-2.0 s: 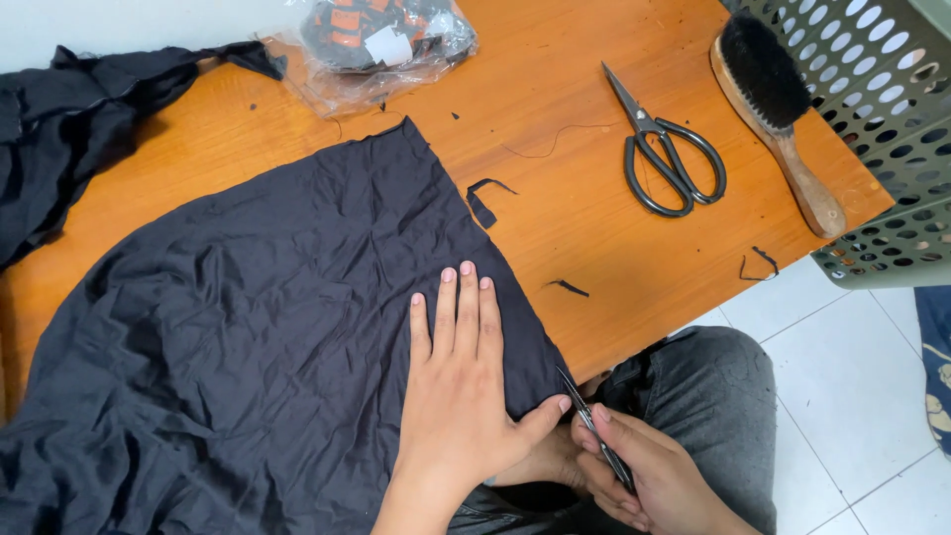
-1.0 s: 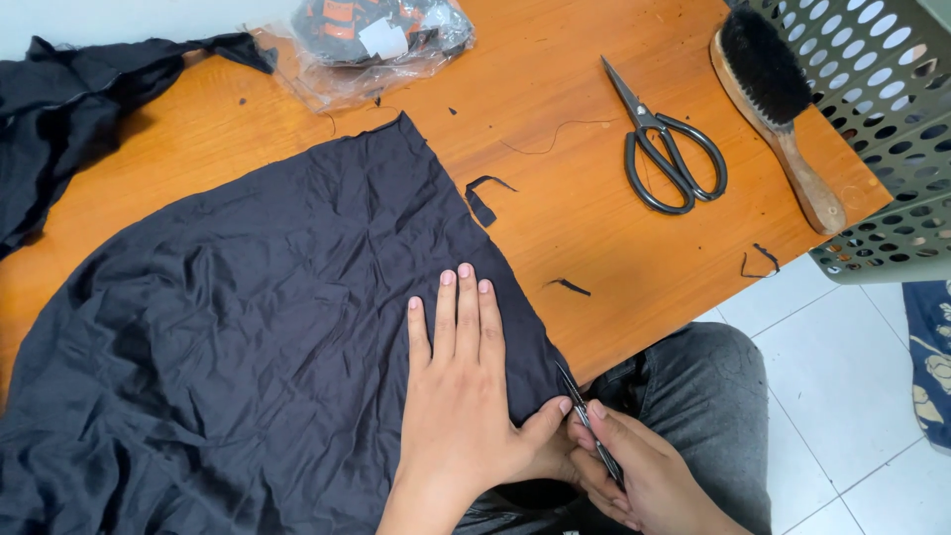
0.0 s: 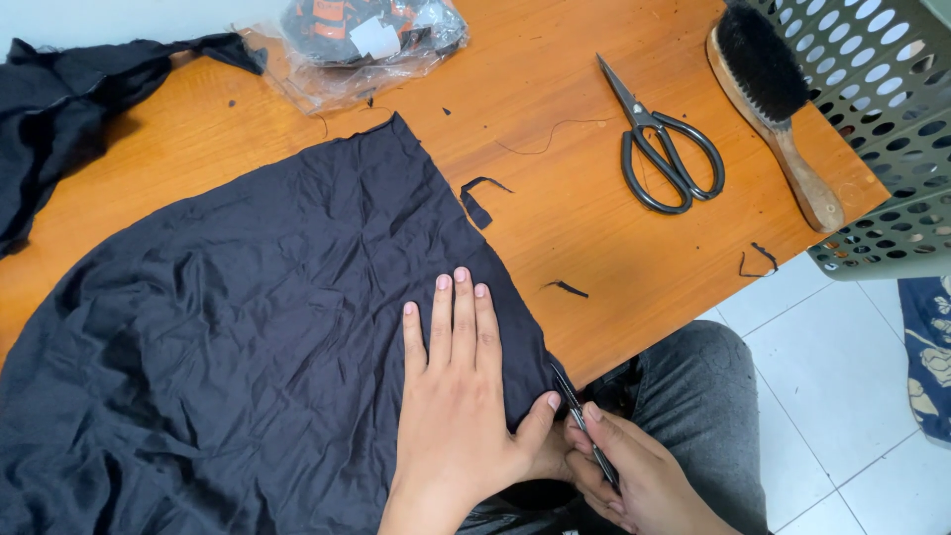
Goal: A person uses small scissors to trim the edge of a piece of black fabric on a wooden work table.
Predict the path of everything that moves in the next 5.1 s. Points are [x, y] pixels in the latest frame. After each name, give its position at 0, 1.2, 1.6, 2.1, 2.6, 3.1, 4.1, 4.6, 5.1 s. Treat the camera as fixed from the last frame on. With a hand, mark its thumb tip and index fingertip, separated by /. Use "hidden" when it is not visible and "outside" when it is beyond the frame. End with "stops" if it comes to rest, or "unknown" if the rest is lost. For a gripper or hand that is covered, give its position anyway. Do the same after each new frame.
left hand: [554, 395]/[483, 286] [555, 394]/[496, 300] stops

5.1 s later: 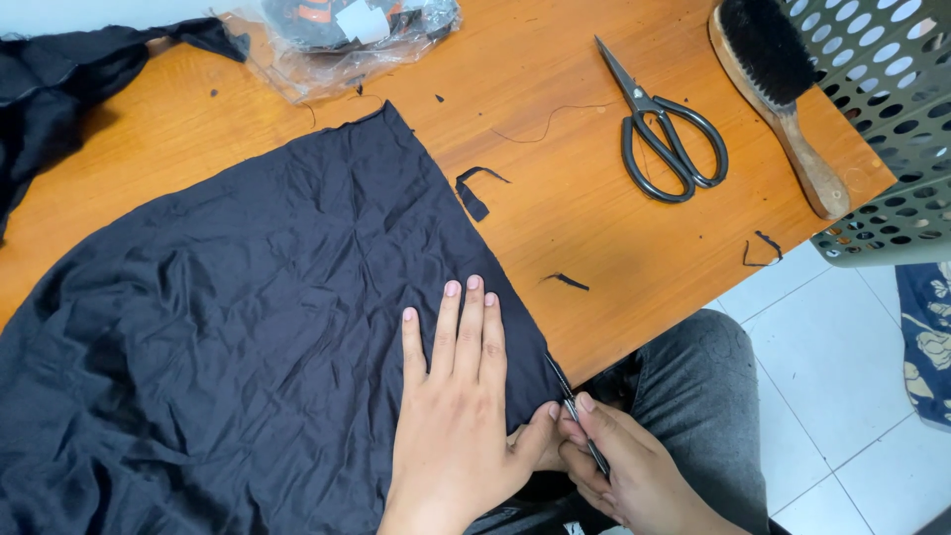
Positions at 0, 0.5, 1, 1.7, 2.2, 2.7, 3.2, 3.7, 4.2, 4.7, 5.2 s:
small black thread scissors: [576, 413] [574, 412] [573, 409] [581, 418] [596, 441] [599, 443] [598, 442] [579, 422] [575, 419] [572, 412] [571, 409]
large black fabric piece: [266, 342] [265, 343] [264, 347] [260, 357] [276, 372] [267, 374] [265, 363] stops
left hand: [551, 404]/[493, 295] [550, 405]/[493, 297] [555, 404]/[494, 298] [558, 411]/[499, 303] [537, 409]/[521, 328] [561, 416]/[495, 323] stops
right hand: [577, 392]/[573, 452] [576, 390]/[570, 449] [575, 386]/[573, 449] [582, 396]/[571, 455] [597, 426]/[595, 484] [605, 420]/[600, 480] [600, 411]/[593, 472] [586, 395]/[578, 458] [582, 399]/[574, 456] [577, 388]/[567, 449] [576, 383]/[567, 446]

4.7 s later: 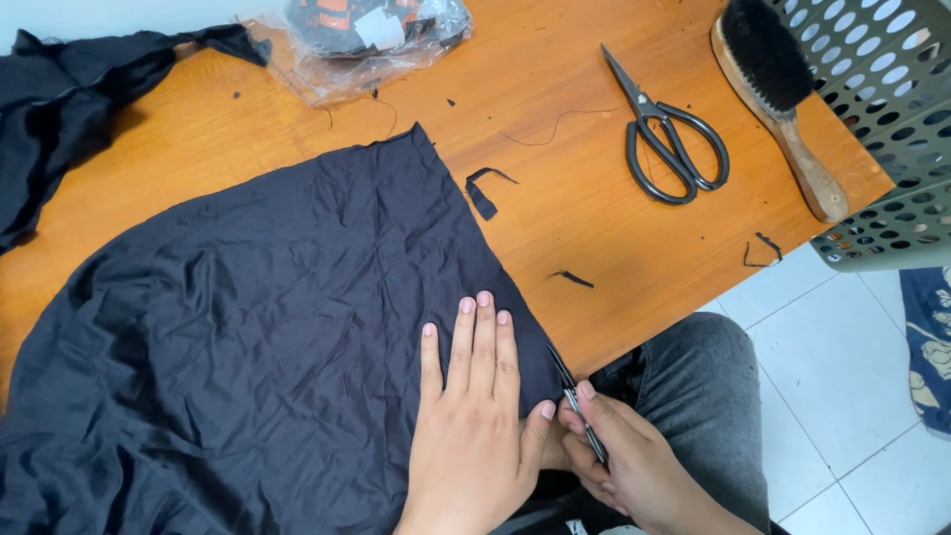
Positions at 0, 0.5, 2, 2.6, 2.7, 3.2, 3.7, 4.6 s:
small black thread scissors: [576, 403] [575, 400] [592, 433] [582, 418] stops
left hand: [546, 402]/[506, 313] [549, 402]/[505, 312] [549, 413]/[531, 333] [545, 388]/[499, 312] stops
right hand: [582, 380]/[572, 438] [581, 375]/[572, 436] [596, 408]/[586, 466] [586, 396]/[585, 454] [587, 397]/[583, 455] [590, 396]/[587, 458] [588, 401]/[585, 459] [589, 387]/[582, 446]

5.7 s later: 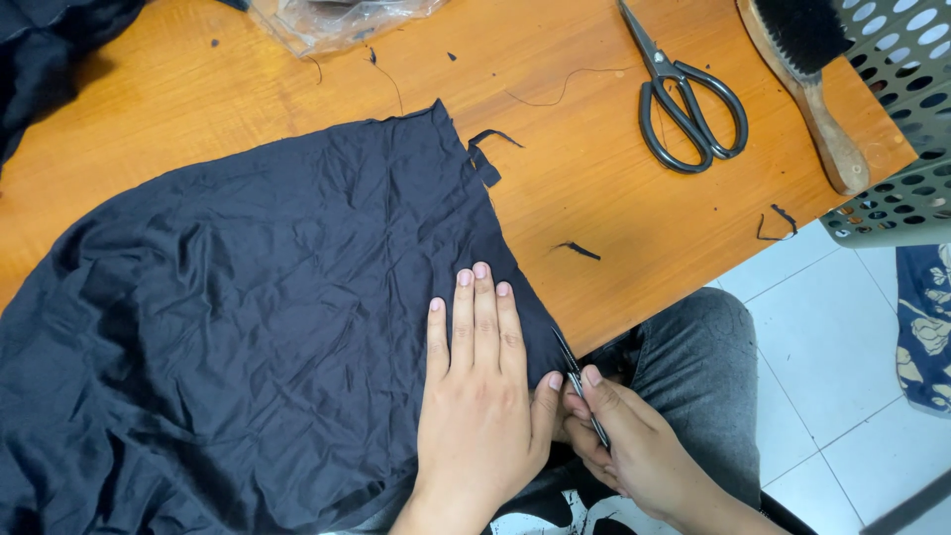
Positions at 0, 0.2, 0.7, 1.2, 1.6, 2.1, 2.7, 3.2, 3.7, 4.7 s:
small black thread scissors: [580, 386] [578, 382] [576, 381] [576, 376] [575, 374] [580, 389] [650, 389] [634, 377] [774, 321] [696, 326]
large black fabric piece: [282, 322] [283, 321] [281, 322] [282, 321] [283, 319] [281, 329] [267, 365] [244, 398] [308, 380] [337, 366]
left hand: [556, 371]/[505, 285] [555, 370]/[505, 283] [554, 370]/[506, 283] [554, 370]/[506, 283] [554, 370]/[506, 283] [554, 383]/[515, 296] [543, 365]/[505, 280] [546, 366]/[505, 283] [610, 318]/[566, 234] [622, 314]/[564, 222]
right hand: [584, 368]/[578, 427] [584, 362]/[578, 422] [583, 359]/[577, 420] [582, 353]/[572, 416] [580, 352]/[574, 414] [584, 365]/[579, 423] [662, 378]/[635, 403] [597, 371]/[624, 393] [716, 314]/[750, 341] [708, 303]/[664, 346]

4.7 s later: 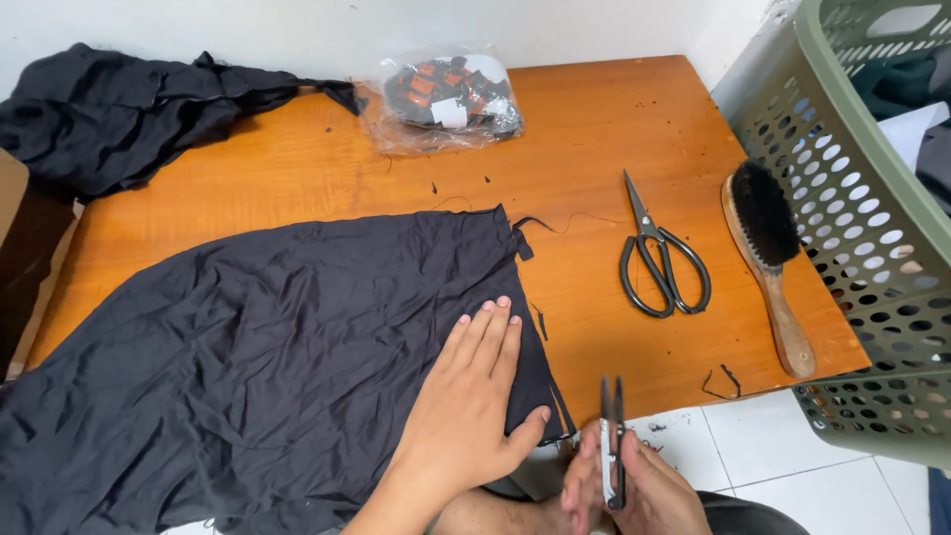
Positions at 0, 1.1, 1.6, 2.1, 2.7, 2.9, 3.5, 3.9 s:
small black thread scissors: [612, 444] [591, 481] [604, 471] [601, 493] [585, 477] [585, 477] [580, 473] [574, 472]
left hand: [545, 410]/[517, 319] [553, 466]/[531, 366] [539, 448]/[543, 449] [549, 444]/[547, 444] [553, 452]/[553, 431] [560, 436]/[548, 356] [543, 426]/[537, 347] [533, 417]/[522, 343]
right hand: [625, 426]/[582, 456] [591, 453]/[583, 505] [603, 446]/[598, 502] [598, 463]/[600, 523] [586, 457]/[576, 505] [588, 458]/[577, 507] [583, 456]/[569, 504] [575, 455]/[563, 504]

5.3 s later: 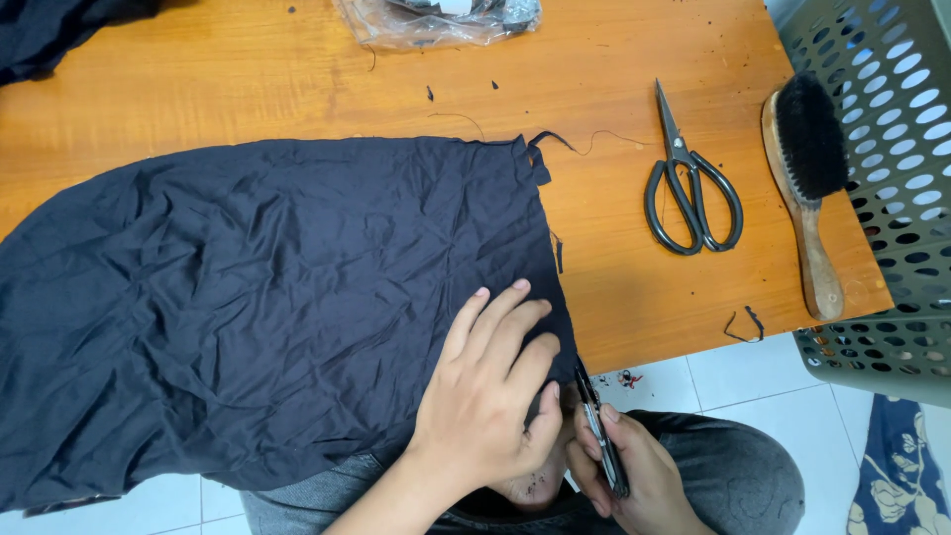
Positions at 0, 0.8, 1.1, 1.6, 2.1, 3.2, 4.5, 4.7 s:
left hand: [550, 390]/[555, 349] [560, 382]/[551, 388] [560, 384]/[551, 386] [565, 387]/[553, 388] [567, 390]/[558, 388] [568, 394]/[559, 396] [564, 408]/[553, 405] [559, 406]/[554, 407]

